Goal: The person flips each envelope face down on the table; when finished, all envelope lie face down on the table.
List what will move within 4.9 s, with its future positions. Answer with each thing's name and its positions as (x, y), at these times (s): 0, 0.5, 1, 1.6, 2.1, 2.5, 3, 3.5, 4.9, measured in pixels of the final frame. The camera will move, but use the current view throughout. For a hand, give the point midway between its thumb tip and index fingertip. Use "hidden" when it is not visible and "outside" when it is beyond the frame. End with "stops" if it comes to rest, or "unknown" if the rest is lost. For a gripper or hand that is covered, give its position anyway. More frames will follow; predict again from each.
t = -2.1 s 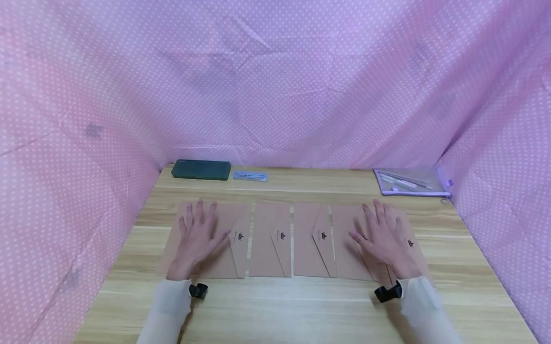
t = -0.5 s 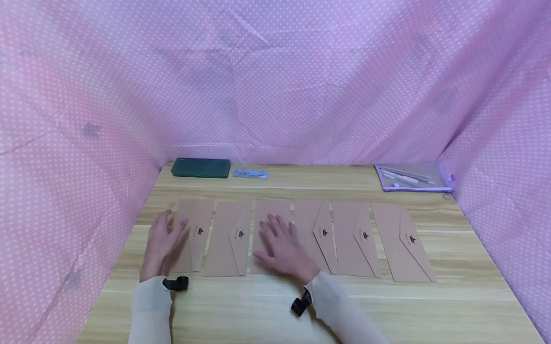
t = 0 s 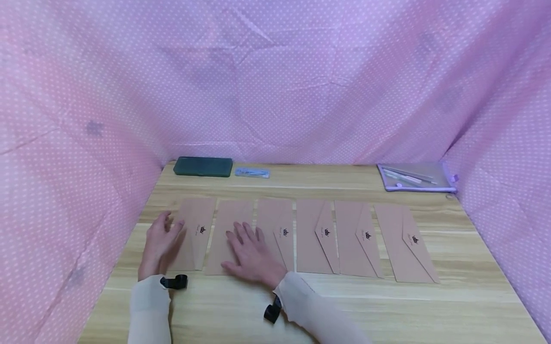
left hand: (170, 216) (168, 218) (163, 221) (161, 225) (161, 226) (161, 226) (156, 225) (154, 223) (155, 218)
right hand: (221, 249) (205, 248) (195, 249) (191, 254) (190, 259) (190, 259) unknown

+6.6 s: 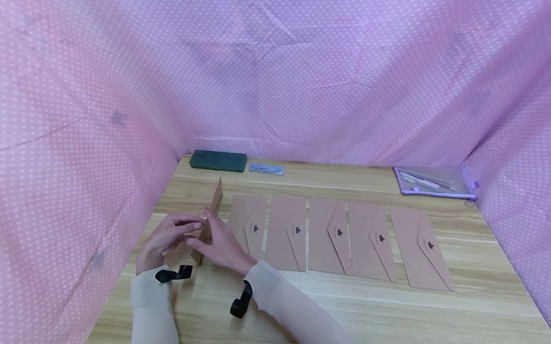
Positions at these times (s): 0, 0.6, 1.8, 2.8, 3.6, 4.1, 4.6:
brown paper envelope: (209, 221) (214, 222) (214, 224) (195, 224) (199, 228) stops
left hand: (196, 226) (207, 228) (193, 241) (168, 239) (170, 240) (170, 241) (173, 244)
right hand: (191, 224) (209, 223) (223, 223) (204, 246) (207, 250) stops

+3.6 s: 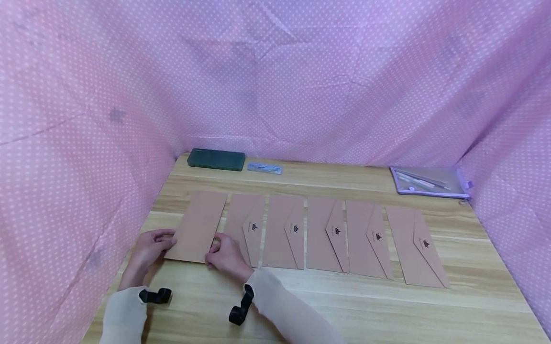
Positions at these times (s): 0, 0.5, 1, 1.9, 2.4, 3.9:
left hand: (168, 238) (168, 240) (171, 242) (210, 233) (224, 237) (213, 228)
right hand: (206, 248) (208, 246) (207, 246) (235, 242) (249, 244) (243, 253)

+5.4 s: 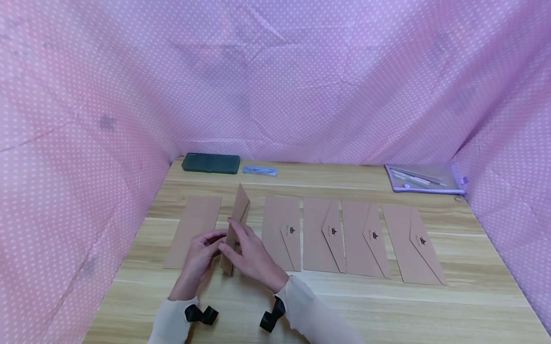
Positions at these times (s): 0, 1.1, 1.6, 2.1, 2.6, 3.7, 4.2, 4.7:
brown paper envelope: (237, 228) (242, 231) (249, 233) (249, 223) (243, 225) (237, 232) stops
left hand: (223, 237) (234, 239) (232, 241) (227, 243) (217, 243) (210, 248) (206, 247) (205, 249)
right hand: (220, 232) (236, 233) (253, 236) (259, 230) (253, 241) (246, 253) stops

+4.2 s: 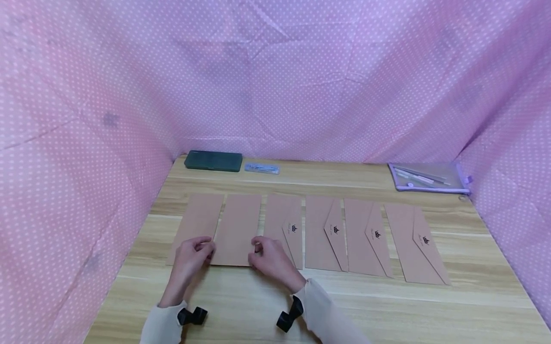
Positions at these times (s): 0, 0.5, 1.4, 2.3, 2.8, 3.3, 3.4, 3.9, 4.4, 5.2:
left hand: (208, 245) (207, 247) (232, 232) (254, 232) (252, 230) (247, 227) (248, 226) (248, 225) (249, 223) (260, 227)
right hand: (247, 253) (247, 253) (286, 241) (294, 256) (294, 258) (294, 257) (294, 257) (285, 248) (275, 237) (271, 234)

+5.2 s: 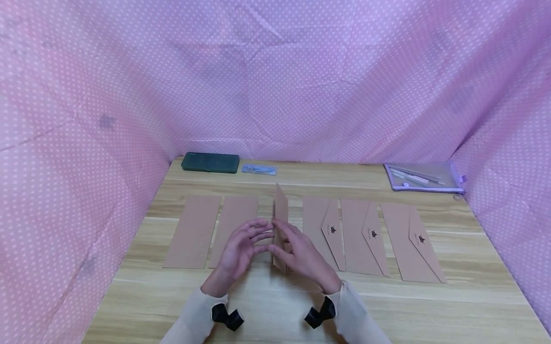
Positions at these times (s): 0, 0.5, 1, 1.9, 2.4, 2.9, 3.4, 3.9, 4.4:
brown paper envelope: (281, 228) (283, 228) (285, 228) (293, 229) (299, 230) (301, 230) (295, 226) (284, 224) (281, 231)
left hand: (258, 228) (263, 230) (271, 239) (283, 245) (281, 245) (277, 245) (276, 245) (264, 243) (259, 248)
right hand: (268, 235) (272, 234) (278, 233) (292, 233) (308, 234) (313, 233) (309, 232) (303, 238) (297, 250)

